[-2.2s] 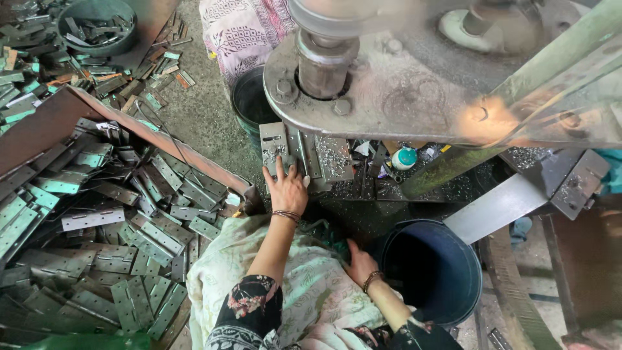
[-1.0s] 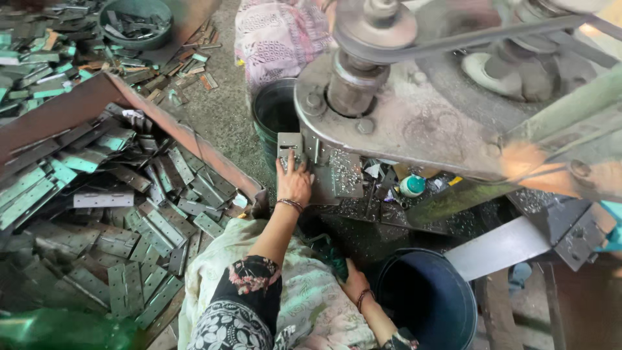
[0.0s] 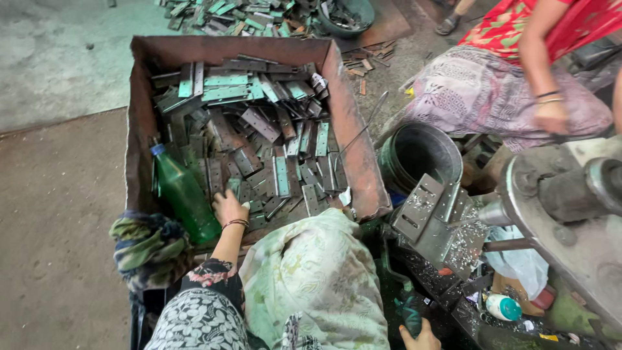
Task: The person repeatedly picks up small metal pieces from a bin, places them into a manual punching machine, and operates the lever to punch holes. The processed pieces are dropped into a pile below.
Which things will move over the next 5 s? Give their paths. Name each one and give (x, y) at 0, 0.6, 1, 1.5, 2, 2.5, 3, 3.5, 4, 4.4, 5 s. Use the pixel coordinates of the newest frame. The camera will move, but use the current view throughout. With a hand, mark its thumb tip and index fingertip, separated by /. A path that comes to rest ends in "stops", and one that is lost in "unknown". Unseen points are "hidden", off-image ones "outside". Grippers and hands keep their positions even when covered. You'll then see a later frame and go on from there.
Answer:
green-wrapped machine lever: (411, 313) (396, 310) (394, 315) (392, 319) (386, 318) (384, 316) (382, 316) (387, 315) (389, 320) stops
steel hinge: (233, 190) (253, 183) (372, 195) (418, 234) (426, 234) (429, 234) (433, 231) (433, 225) (441, 221) (443, 219) (445, 213)
left hand: (246, 203)/(230, 190) (264, 188)/(253, 170) (375, 213)/(377, 192) (404, 262)/(419, 252) (409, 263)/(426, 255) (411, 260)/(428, 254) (416, 261)/(426, 248) (422, 245)/(412, 240) (433, 238)/(425, 231) (434, 231)/(429, 223) (436, 220)/(432, 212)
right hand: (396, 323)/(417, 310) (383, 323)/(401, 318) (380, 328)/(400, 319) (380, 328)/(398, 322) (374, 329)/(394, 322) (372, 318)/(391, 315) (370, 314)/(390, 310) (376, 323)/(397, 315) (375, 322)/(394, 318) (373, 321)/(393, 317) (374, 318)/(391, 311)

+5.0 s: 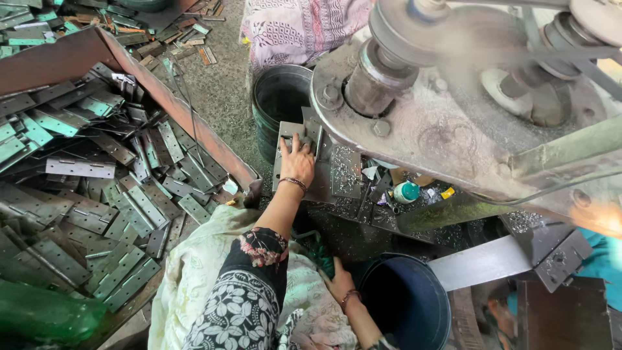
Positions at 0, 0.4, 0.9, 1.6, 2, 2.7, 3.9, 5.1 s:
steel hinge: (319, 144) (315, 173) (319, 189) (338, 185) (316, 183) (316, 176) (315, 168) (313, 161)
left hand: (315, 155)/(310, 149) (315, 199)/(306, 189) (310, 209)/(310, 196) (307, 178)/(305, 162) (313, 212)/(307, 194) (321, 208)/(312, 200) (320, 202)/(313, 197) (314, 187)/(309, 176)
right hand: (316, 267)/(329, 251) (325, 267)/(336, 255) (326, 260)/(338, 250) (351, 200)/(359, 198) (320, 231)/(325, 210) (325, 272)/(338, 252) (328, 270)/(340, 246) (330, 267)/(342, 244)

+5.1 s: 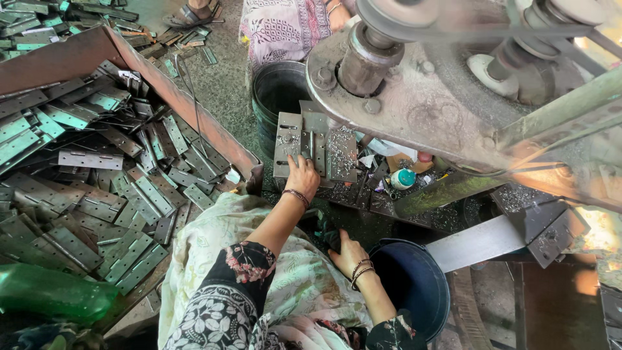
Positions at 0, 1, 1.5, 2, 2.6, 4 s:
green-wrapped machine lever: (329, 238) (329, 241) (328, 243) (327, 246) (325, 248) (345, 225)
steel hinge: (312, 149) (313, 145) (313, 140) (319, 133) stops
left hand: (313, 173)/(308, 164) (319, 171)/(313, 161) (316, 168)/(311, 160) (319, 158)/(315, 152) (317, 158)/(312, 152) (190, 201)/(180, 188)
right hand: (330, 252)/(342, 230) (325, 252)/(337, 228) (325, 252)/(338, 228) (323, 255)/(335, 235) (319, 253)/(333, 231) (349, 238)/(357, 223)

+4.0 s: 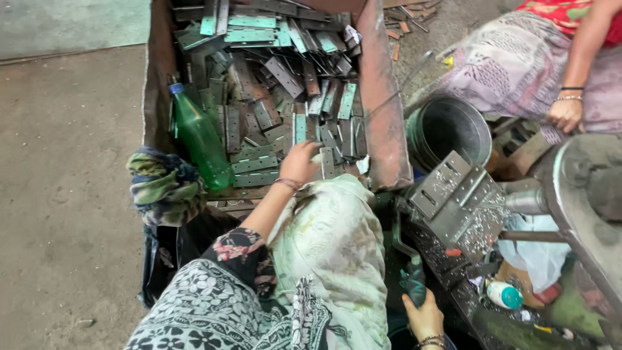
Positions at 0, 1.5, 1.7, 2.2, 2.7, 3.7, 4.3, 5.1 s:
green-wrapped machine lever: (415, 286) (395, 275) (393, 279) (393, 286) (379, 283) stops
steel hinge: hidden (375, 131) (437, 221) (431, 218) (438, 210) (449, 202) (450, 194) (449, 195)
left hand: (317, 161)/(319, 146) (356, 156)/(370, 144) (402, 229)/(421, 230) (409, 242)/(425, 224) (415, 235)/(420, 216) (439, 212)/(431, 206) (440, 198)/(438, 193) (445, 197)/(443, 189)
right hand: (403, 296)/(420, 290) (381, 287)/(398, 284) (379, 290)/(399, 283) (378, 295)/(401, 286) (364, 285)/(388, 279) (369, 291)/(392, 285) (367, 288)/(390, 284) (364, 281)/(386, 277)

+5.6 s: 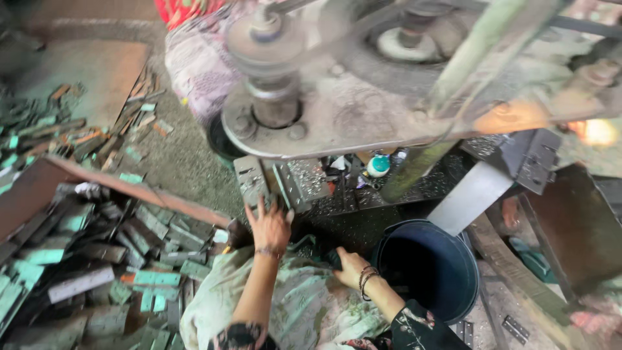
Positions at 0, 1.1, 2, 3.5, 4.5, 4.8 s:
steel hinge: (282, 187) (318, 203) (275, 189) (281, 182) (274, 165) (273, 162)
left hand: (290, 211)/(280, 202) (283, 213)/(281, 197) (296, 216)/(287, 197) (291, 203)/(285, 204) (280, 178)/(276, 173) (282, 178)/(276, 178)
right hand: (335, 271)/(339, 254) (334, 211)/(335, 198) (342, 271)/(340, 240) (342, 273)/(343, 244) (339, 273)/(343, 243) (330, 271)/(335, 243)

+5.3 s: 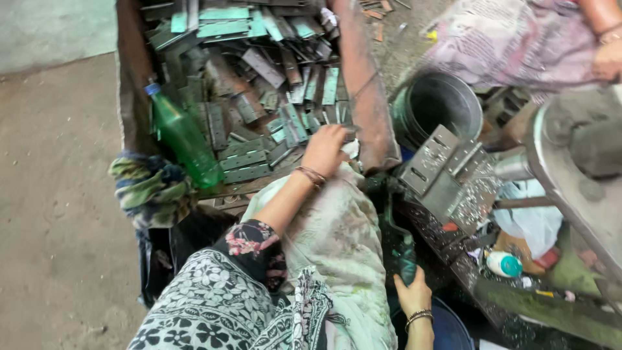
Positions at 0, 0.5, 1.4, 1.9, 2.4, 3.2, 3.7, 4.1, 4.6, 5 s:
green-wrapped machine lever: (405, 264) (411, 266) (387, 267) (385, 265) (376, 264) (379, 267) (381, 266) (383, 266) (386, 263) (394, 254)
steel hinge: hidden (239, 137) (451, 197) (428, 194) (432, 191) (451, 174) (453, 166) (454, 164) (427, 198) (429, 214)
left hand: (347, 154)/(348, 135) (255, 157)/(256, 135) (419, 204)/(432, 204) (407, 217)/(417, 203) (413, 211)/(414, 196) (441, 189)/(435, 182) (443, 172)/(438, 167) (446, 175)/(439, 166) (404, 214)/(408, 204) (413, 220)/(425, 211)
right hand: (396, 276)/(414, 266) (400, 279)/(418, 269) (380, 276)/(403, 266) (377, 275)/(399, 264) (368, 268)/(393, 259) (371, 273)/(394, 266) (373, 269)/(398, 261) (374, 270)/(397, 264) (379, 272)/(397, 263) (398, 262)/(417, 254)

